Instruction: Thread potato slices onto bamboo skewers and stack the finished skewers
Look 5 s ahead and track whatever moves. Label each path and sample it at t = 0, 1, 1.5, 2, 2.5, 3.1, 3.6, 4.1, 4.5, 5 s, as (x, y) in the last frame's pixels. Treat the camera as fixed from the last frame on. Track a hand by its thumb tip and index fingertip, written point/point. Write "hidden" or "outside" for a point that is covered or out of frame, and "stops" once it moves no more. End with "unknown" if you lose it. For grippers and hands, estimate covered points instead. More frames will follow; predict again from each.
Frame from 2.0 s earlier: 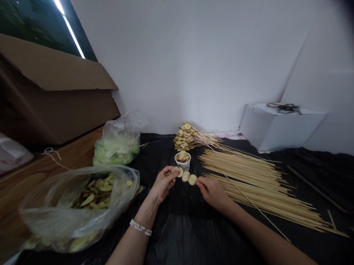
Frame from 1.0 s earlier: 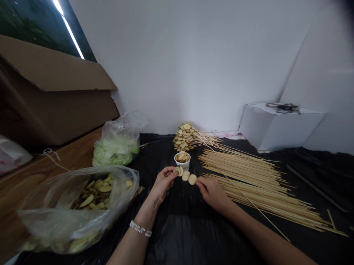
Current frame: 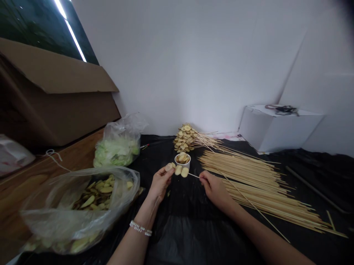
bamboo skewer with three potato slices: (181, 171) (197, 147) (189, 126) (190, 129) hidden hidden hidden hidden hidden hidden
bamboo skewer: (256, 208) (256, 208) (256, 208) (256, 208) (254, 207) (221, 189) (200, 190) (212, 183) (213, 187) (211, 188)
round potato slice: hidden hidden hidden hidden (168, 182) (172, 183) (174, 181) (187, 179) (179, 171) (178, 171)
left hand: (176, 169)/(174, 168) (188, 180)/(186, 179) (186, 178)/(186, 179) (185, 176)/(185, 177) (169, 166)/(175, 164) (164, 165)/(179, 163) (163, 164)/(180, 162) (190, 180)/(189, 176) (179, 171)/(178, 171) (179, 173)/(178, 169)
right hand: (202, 179)/(200, 182) (215, 154)/(214, 156) (199, 130)/(197, 130) (203, 132)/(201, 131) (223, 170)/(227, 175) (197, 185)/(196, 186) (180, 187)/(174, 181) (195, 179)/(193, 181) (198, 180)/(195, 181) (198, 183)/(192, 177)

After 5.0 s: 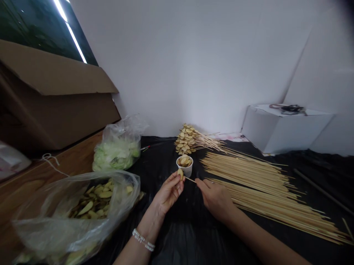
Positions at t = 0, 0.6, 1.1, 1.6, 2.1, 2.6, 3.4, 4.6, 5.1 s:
bamboo skewer: (215, 191) (215, 192) (216, 193) (217, 193) (217, 194) (217, 194) (215, 192) (217, 194) (219, 198)
left hand: (181, 177)/(180, 172) (181, 177)/(180, 174) (183, 177)/(180, 175) (186, 179)/(181, 177) (187, 180)/(183, 179) (188, 179)/(186, 178) (183, 176)/(182, 176) (187, 179)/(186, 179) (188, 180)/(187, 180)
right hand: (201, 188)/(194, 181) (202, 188)/(194, 181) (202, 189)/(195, 182) (201, 189)/(195, 183) (201, 188)/(198, 190) (198, 187)/(197, 190) (202, 186)/(200, 192) stops

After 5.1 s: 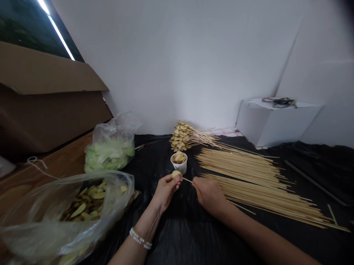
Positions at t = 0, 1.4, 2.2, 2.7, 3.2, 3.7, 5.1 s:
bamboo skewer: (213, 192) (210, 189) (211, 189) (212, 189) (211, 189) (209, 192) (200, 188)

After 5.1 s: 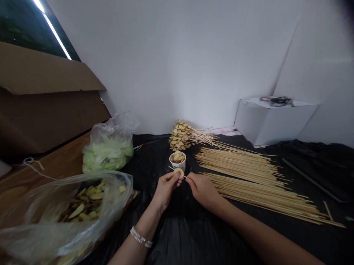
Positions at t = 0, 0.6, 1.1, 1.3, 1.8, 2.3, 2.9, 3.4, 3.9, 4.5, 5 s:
bamboo skewer: (199, 187) (200, 187) (199, 188) (198, 186) (197, 184) (206, 177) (208, 174) (208, 173) (208, 174) (204, 178) (200, 180)
round potato slice: (179, 174) (179, 175) (178, 176) (183, 177) (183, 175) (192, 164) (195, 161) (194, 161) (194, 162) (189, 169) (187, 173)
small potato slice: hidden hidden hidden hidden hidden hidden hidden hidden (175, 154) (167, 157) (166, 161)
left hand: (182, 173)/(183, 175) (184, 176)/(185, 179) (181, 174)/(182, 178) (185, 175)/(187, 180) (175, 169)/(182, 175) (173, 171)/(173, 169) (178, 158)/(183, 152) (176, 159)/(180, 157) (176, 155)/(178, 154) (168, 161)/(167, 156) (166, 163)/(164, 161)
right hand: (188, 179)/(188, 184) (192, 182)/(190, 188) (192, 183)/(191, 188) (191, 182)/(189, 186) (192, 180)/(190, 184) (199, 171)/(199, 175) (203, 168)/(201, 171) (202, 168)/(201, 172) (201, 168)/(200, 171) (196, 174)/(195, 177) (194, 179)/(192, 182)

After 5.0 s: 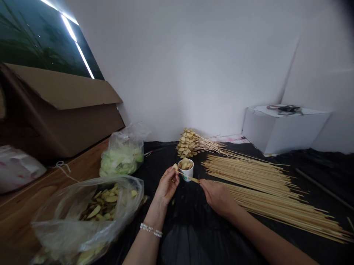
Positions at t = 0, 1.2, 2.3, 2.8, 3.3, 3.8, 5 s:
bamboo skewer: (209, 188) (209, 190) (209, 191) (207, 194) (207, 195) (205, 190) (207, 189)
left hand: (175, 170)/(174, 168) (179, 171)/(176, 172) (175, 169)/(177, 169) (178, 170)/(179, 170) (180, 171)/(181, 171) (174, 169)/(175, 169) (178, 171)/(180, 169)
right hand: (202, 186)/(201, 189) (203, 187)/(203, 193) (203, 188)/(201, 192) (202, 188)/(201, 194) (201, 189)/(201, 195) (201, 187)/(200, 193) (203, 187)/(204, 196)

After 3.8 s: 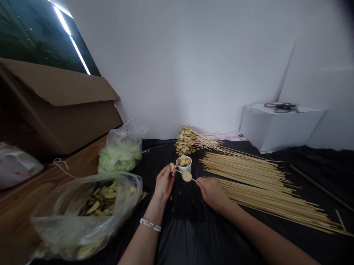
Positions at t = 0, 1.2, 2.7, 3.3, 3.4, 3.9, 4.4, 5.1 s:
small potato slice: (171, 167) (175, 167) (178, 168) (182, 170) (182, 170) (184, 171) stops
left hand: (171, 165)/(172, 165) (176, 167)/(177, 165) (177, 166)/(181, 167) (183, 168)/(186, 169) (183, 168)/(186, 169) (186, 170)/(189, 174) (188, 172)/(189, 172) (188, 173)/(188, 173)

